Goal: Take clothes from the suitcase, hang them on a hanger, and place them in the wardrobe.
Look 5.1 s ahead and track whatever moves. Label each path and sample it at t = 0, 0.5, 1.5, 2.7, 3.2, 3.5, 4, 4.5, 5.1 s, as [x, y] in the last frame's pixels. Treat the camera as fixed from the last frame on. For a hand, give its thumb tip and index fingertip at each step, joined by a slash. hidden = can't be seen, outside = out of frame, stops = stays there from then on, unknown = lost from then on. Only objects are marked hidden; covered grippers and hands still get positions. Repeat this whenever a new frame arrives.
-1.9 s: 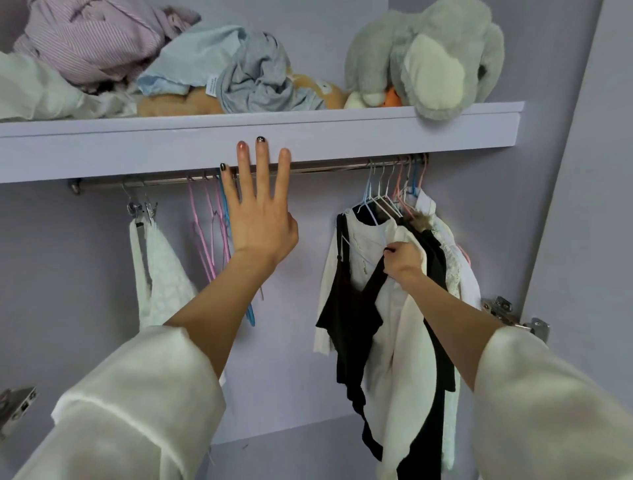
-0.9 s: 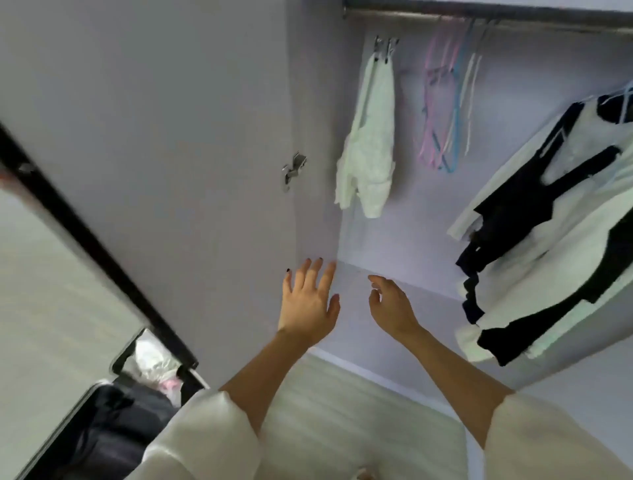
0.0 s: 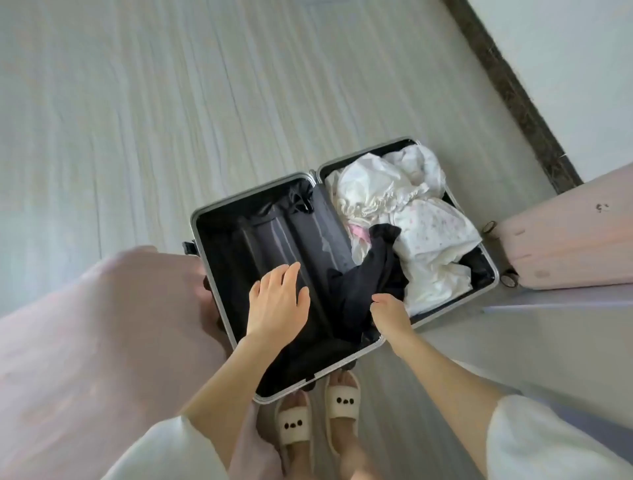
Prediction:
black long-sleeve top: [371, 279] [369, 276] [439, 463] hidden hidden hidden hidden hidden hidden
left hand: [303, 283]/[295, 256] [304, 309]/[296, 295] [469, 351]/[432, 373] unknown
right hand: [376, 305]/[371, 294] [368, 288]/[380, 285] outside unknown

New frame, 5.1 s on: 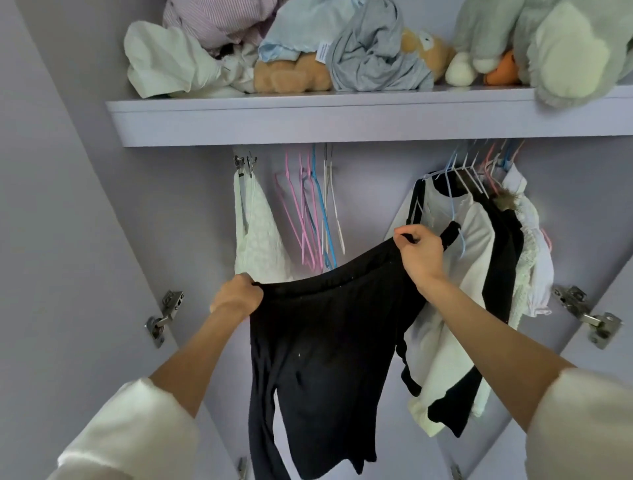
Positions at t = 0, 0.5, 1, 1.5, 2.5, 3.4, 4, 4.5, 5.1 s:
black long-sleeve top: [326, 356] [288, 391] [284, 386] [338, 399] [389, 425] [307, 375] [323, 379] [332, 402] [324, 370]
white hanger: [334, 203] [334, 203] [354, 199] [398, 265] [436, 273] [358, 330] [373, 334] [366, 312] [395, 315]
left hand: [249, 292]/[251, 295] [274, 320]/[286, 315] [271, 319]/[281, 313] [328, 327]/[336, 310] [388, 338]/[405, 347] [258, 272]/[267, 266] [263, 292]/[263, 284] [295, 318]/[269, 282] [247, 285]/[247, 272]
right hand: [398, 234]/[393, 229] [339, 228]/[339, 241] [353, 224]/[352, 233] [406, 357]/[404, 358] [472, 293]/[455, 297] [391, 327]/[394, 336] [389, 318]/[385, 330] [382, 289]/[379, 297] [414, 298]/[410, 307]

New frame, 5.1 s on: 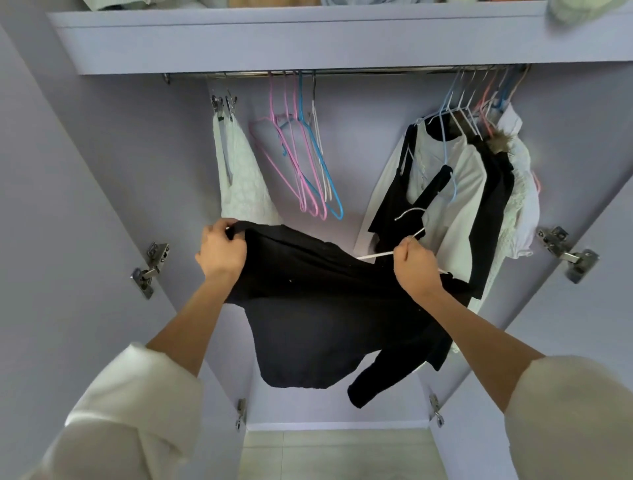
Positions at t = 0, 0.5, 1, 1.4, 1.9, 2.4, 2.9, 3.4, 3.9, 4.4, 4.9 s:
black long-sleeve top: [316, 312] [348, 326] [328, 335] [326, 321] [306, 308] [327, 310] [328, 308] [371, 326] [405, 301] [396, 251] [388, 231]
white hanger: [386, 257] [370, 245] [359, 249] [341, 240] [320, 228] [314, 212] [358, 214] [361, 237] [406, 185] [426, 113] [434, 125]
left hand: [234, 232]/[235, 220] [310, 253]/[305, 257] [289, 257]/[289, 258] [273, 255]/[272, 257] [243, 241]/[246, 241] [246, 236]/[248, 236] [221, 241]/[233, 232] [299, 259]/[286, 237] [324, 206]/[320, 175] [341, 116]/[350, 49] [339, 114]/[340, 46]
right hand: [404, 241]/[400, 251] [377, 221]/[378, 238] [425, 249]/[416, 246] [428, 245]/[419, 233] [417, 255]/[413, 255] [424, 244]/[428, 227] [448, 245]/[444, 251] [446, 259]/[446, 264] [450, 220]/[453, 243] [467, 145]/[464, 163] [451, 166]/[456, 169]

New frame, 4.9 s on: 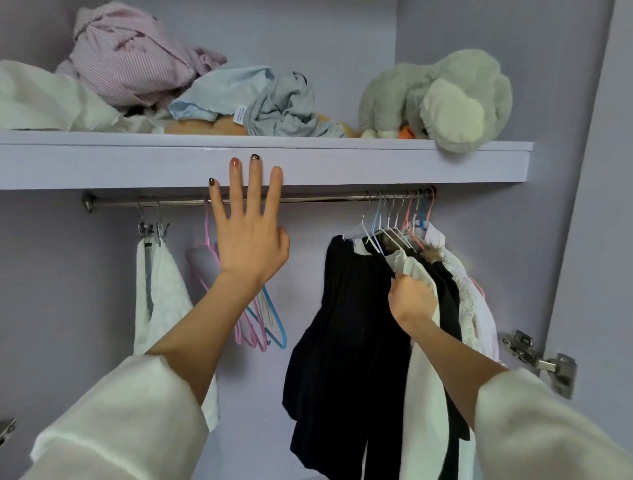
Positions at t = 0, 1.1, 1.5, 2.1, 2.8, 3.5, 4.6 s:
black long-sleeve top: [346, 356] [360, 322] stops
left hand: [274, 229]/[269, 169] outside unknown
right hand: [396, 276]/[400, 279] outside unknown

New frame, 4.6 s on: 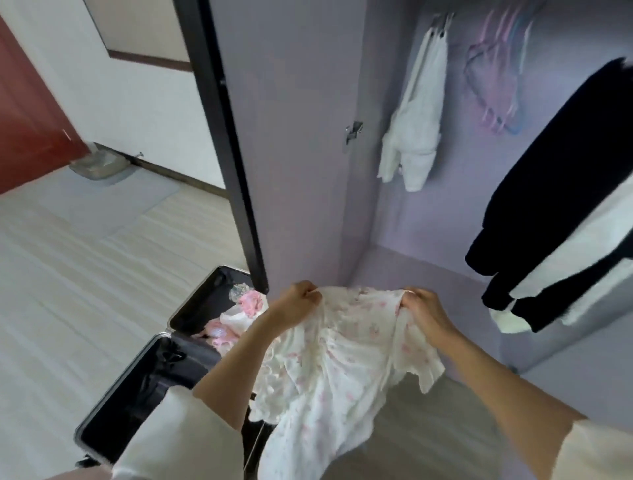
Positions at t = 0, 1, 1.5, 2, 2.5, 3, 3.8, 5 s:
white floral ruffled dress: [331, 371] [477, 234] [464, 216] [453, 221] [396, 204] [394, 205] [398, 222] [409, 228]
pink plastic hanger: [492, 79] [492, 79] [492, 79] [492, 79] [483, 80] [485, 78] [480, 108] [459, 179]
left hand: [316, 293]/[320, 298] [492, 116]/[499, 110] [463, 140]/[477, 110] [438, 89]/[446, 84] [428, 104]/[433, 102] [417, 118]/[422, 114] [438, 137]/[435, 141] [418, 136]/[427, 143]
right hand: [401, 304]/[392, 311] [579, 168]/[569, 179] [529, 92]/[522, 97] [505, 120]/[498, 118] [484, 111]/[493, 112] [489, 98]/[497, 100] [485, 162]/[478, 169] [518, 158]/[504, 161]

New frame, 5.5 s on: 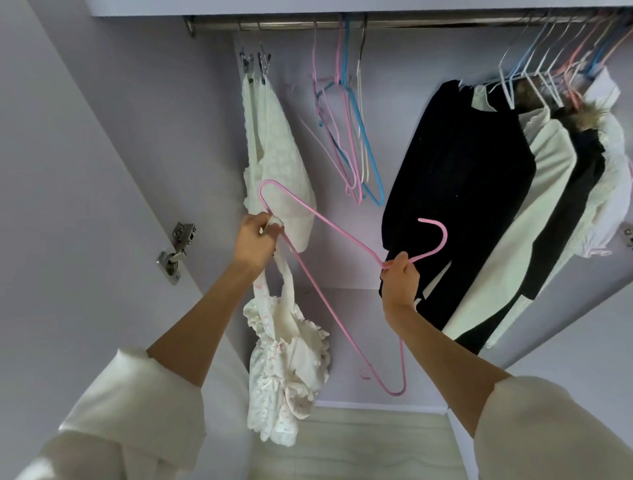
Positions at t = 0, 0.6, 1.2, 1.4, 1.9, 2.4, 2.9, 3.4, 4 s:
white floral ruffled dress: [285, 361] [278, 360] [267, 354] [271, 349] [284, 371] [266, 373] [287, 353] [287, 354] [291, 351]
pink plastic hanger: [346, 277] [303, 232] [292, 183] [301, 174] [287, 189] [266, 203] [259, 190] [253, 177] [260, 151]
left hand: [273, 222]/[280, 228] [250, 223]/[246, 221] [269, 217]/[272, 215] [270, 231]/[278, 261] [248, 231]/[247, 265] [223, 243]/[226, 275] [223, 237]/[231, 266] [232, 232]/[256, 248] [245, 211]/[267, 225]
right hand: [399, 256]/[383, 269] [369, 216]/[354, 237] [358, 173]/[343, 193] [357, 164]/[343, 187] [316, 304]/[310, 281] [328, 329]/[330, 333] [349, 301]/[338, 305] [302, 295]/[304, 293] [306, 267]/[311, 278]

